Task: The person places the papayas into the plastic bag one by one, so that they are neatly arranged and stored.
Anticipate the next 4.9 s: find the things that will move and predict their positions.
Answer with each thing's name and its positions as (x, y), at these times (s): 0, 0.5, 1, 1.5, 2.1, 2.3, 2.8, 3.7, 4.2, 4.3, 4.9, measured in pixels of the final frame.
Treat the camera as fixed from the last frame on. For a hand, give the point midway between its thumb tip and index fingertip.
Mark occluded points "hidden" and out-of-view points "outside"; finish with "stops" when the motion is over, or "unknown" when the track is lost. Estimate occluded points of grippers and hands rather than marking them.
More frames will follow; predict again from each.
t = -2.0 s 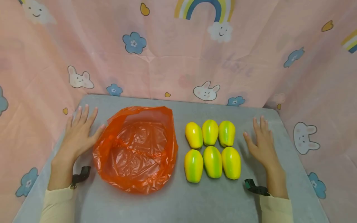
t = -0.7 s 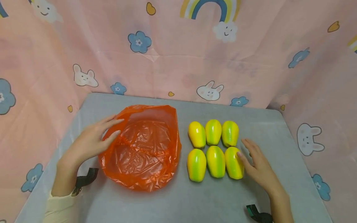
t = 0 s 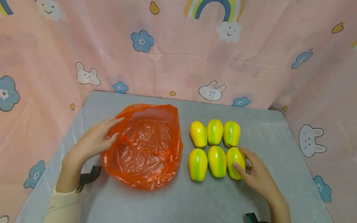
yellow-green papaya: (236, 163) (236, 163) (236, 162) (237, 158) (227, 149) (221, 146) (208, 139) (178, 129) (164, 125) (161, 125) (152, 123)
right hand: (239, 154) (240, 155) (240, 155) (241, 150) (233, 144) (227, 141) (214, 133) (184, 123) (168, 119) (166, 119) (157, 118)

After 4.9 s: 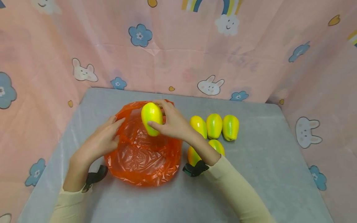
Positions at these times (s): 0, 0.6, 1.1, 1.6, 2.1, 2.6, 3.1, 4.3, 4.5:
yellow-green papaya: (152, 119) (140, 121) (135, 125) (134, 126) stops
right hand: (157, 113) (144, 115) (140, 118) (139, 120) (139, 119) (141, 118) (155, 119) (204, 134) (212, 134)

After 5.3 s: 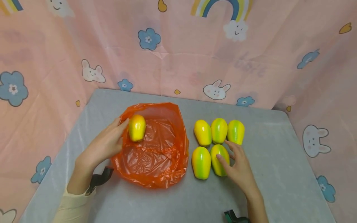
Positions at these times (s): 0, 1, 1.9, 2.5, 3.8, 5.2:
yellow-green papaya: (220, 160) (221, 160) (223, 159) (222, 153) (192, 132) (154, 122)
right hand: (224, 147) (224, 151) (227, 150) (229, 145) (199, 127) (161, 114)

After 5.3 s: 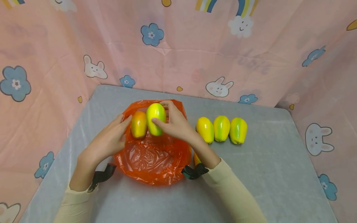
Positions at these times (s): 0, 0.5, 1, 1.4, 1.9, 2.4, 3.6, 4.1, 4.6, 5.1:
yellow-green papaya: (197, 160) (197, 160) (197, 160) (197, 160) (197, 160) (197, 160) (197, 160) (197, 160) (197, 160) (207, 155)
right hand: (162, 112) (160, 113) (162, 115) (161, 116) (159, 116) (160, 116) (191, 123) (205, 135) (212, 144) (208, 152)

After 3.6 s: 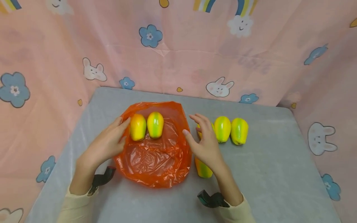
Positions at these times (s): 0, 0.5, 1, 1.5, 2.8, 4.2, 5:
yellow-green papaya: (204, 165) (204, 165) (204, 165) (206, 161) (207, 158) (186, 139) (165, 125)
right hand: (191, 124) (205, 137) (212, 146) (209, 153) (211, 151) (192, 137) (170, 122)

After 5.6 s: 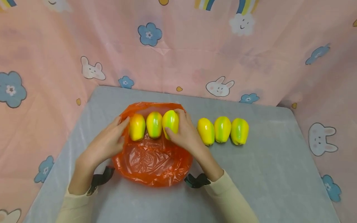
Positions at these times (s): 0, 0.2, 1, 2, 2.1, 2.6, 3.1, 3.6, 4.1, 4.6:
right hand: (175, 120) (174, 117) (173, 114) (173, 120) (173, 120) (173, 122) (189, 125) (210, 123) (232, 119) (245, 121)

